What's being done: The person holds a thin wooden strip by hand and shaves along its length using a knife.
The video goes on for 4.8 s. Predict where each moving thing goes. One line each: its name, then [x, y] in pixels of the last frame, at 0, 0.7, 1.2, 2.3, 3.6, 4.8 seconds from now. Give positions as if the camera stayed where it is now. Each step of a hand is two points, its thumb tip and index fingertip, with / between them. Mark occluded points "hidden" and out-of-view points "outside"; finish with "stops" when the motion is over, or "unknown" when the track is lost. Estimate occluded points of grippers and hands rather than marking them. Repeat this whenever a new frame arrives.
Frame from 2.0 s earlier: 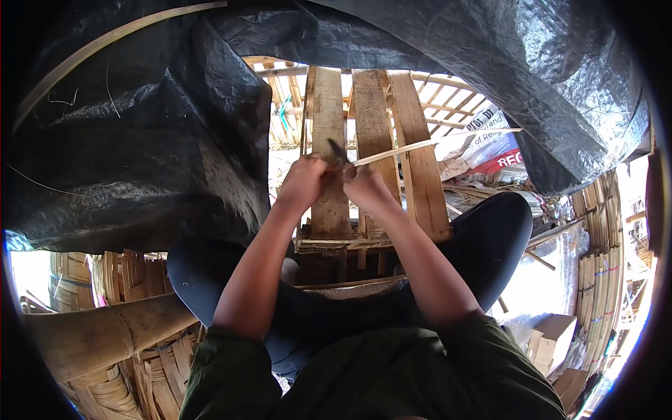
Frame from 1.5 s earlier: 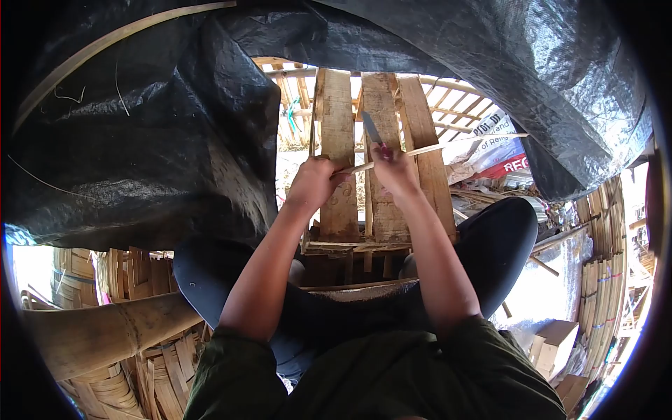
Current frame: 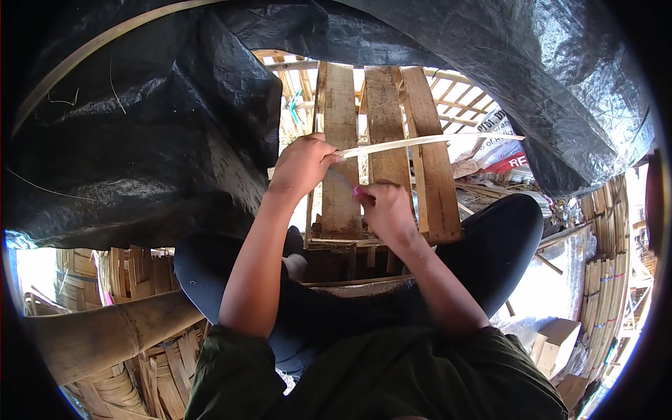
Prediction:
thin pale wooden strip: [378, 147] [377, 148] [383, 149] [383, 142] [386, 151] [392, 149]
knife with pink handle: [354, 190] [434, 174] [424, 178] [392, 181] [418, 137] [434, 135]
left hand: [339, 157]/[331, 158] [339, 160]/[330, 161] [340, 163]/[332, 162] [339, 156]/[335, 148] [345, 167]/[337, 161] [358, 165]/[352, 157]
right hand: [365, 194]/[364, 192] [435, 177]/[438, 177] [434, 186]/[438, 181] [399, 190]/[388, 175] [423, 140]/[425, 139] [432, 136]/[431, 156]

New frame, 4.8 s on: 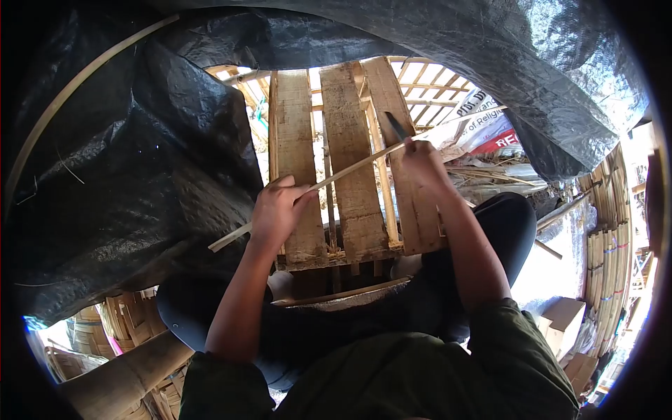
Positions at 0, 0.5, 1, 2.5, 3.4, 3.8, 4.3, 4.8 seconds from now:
knife with pink handle: [404, 138] [376, 156] [409, 138] [406, 138] [411, 138] [407, 140] [405, 140] [439, 132]
right hand: [402, 140]/[403, 162] [387, 153]/[388, 172] [412, 135]/[412, 155] [402, 141]/[402, 154] [414, 137]/[412, 157] [411, 139]/[411, 158] [416, 137]/[415, 157] [420, 142]/[418, 155]

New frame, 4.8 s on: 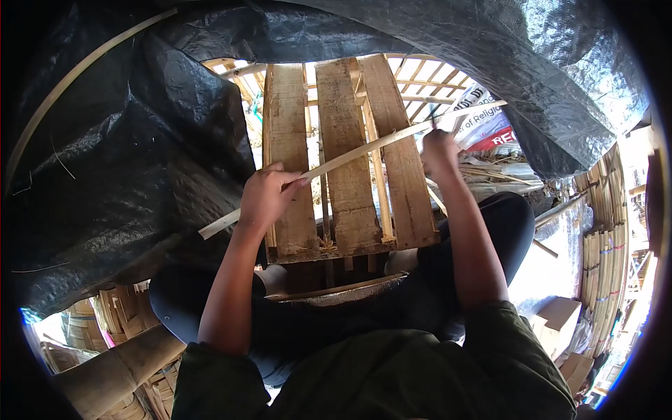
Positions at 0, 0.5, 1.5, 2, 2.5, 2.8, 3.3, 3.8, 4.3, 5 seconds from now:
knife with pink handle: [435, 127] [416, 131] [404, 134] [417, 132] [388, 139] [397, 136] [389, 141] [391, 139] [390, 139] [398, 136]
right hand: [415, 137]/[413, 149] [410, 141]/[407, 151] [404, 139]/[400, 153] [406, 137]/[401, 145] [393, 139]/[393, 155] [399, 138]/[394, 156] [396, 139]/[393, 149] [393, 143]/[395, 157] [399, 138]/[397, 159] [390, 139]/[394, 153]

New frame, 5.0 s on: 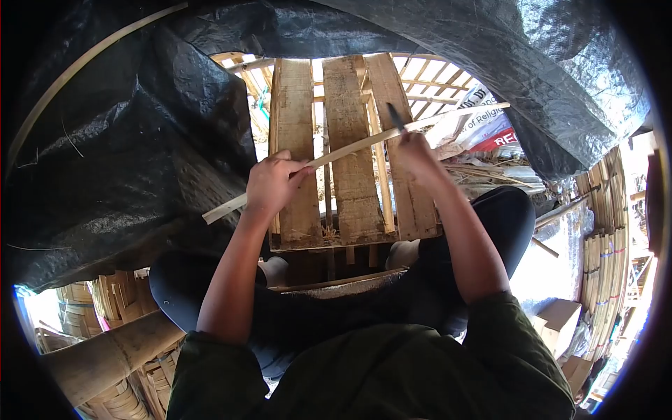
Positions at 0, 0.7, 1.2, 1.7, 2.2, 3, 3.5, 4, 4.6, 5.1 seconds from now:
thin pale wooden strip: [353, 147] [354, 151] [357, 150] [355, 150] [353, 152] [358, 148] [355, 148] [342, 135] [334, 132] [330, 132]
knife with pink handle: [402, 129] [399, 132] [380, 138] [400, 129] [385, 136] [385, 137] [390, 134] [391, 153] [353, 163] [377, 143]
left hand: [312, 170]/[306, 163] [313, 174]/[306, 170] [314, 172]/[307, 169] [312, 174]/[307, 170] [310, 173]/[305, 168] [312, 172]/[309, 167] [318, 169]/[311, 171] [304, 155]/[299, 155] [291, 153]/[287, 149] [290, 152]/[286, 146]
right hand: [395, 132]/[398, 146] [403, 129]/[405, 149] [384, 135]/[391, 150] [396, 133]/[398, 155] [387, 137]/[389, 157] [385, 137]/[385, 156] [385, 141]/[385, 156] [399, 155]/[400, 156] [360, 170]/[361, 166] [380, 149]/[383, 149]

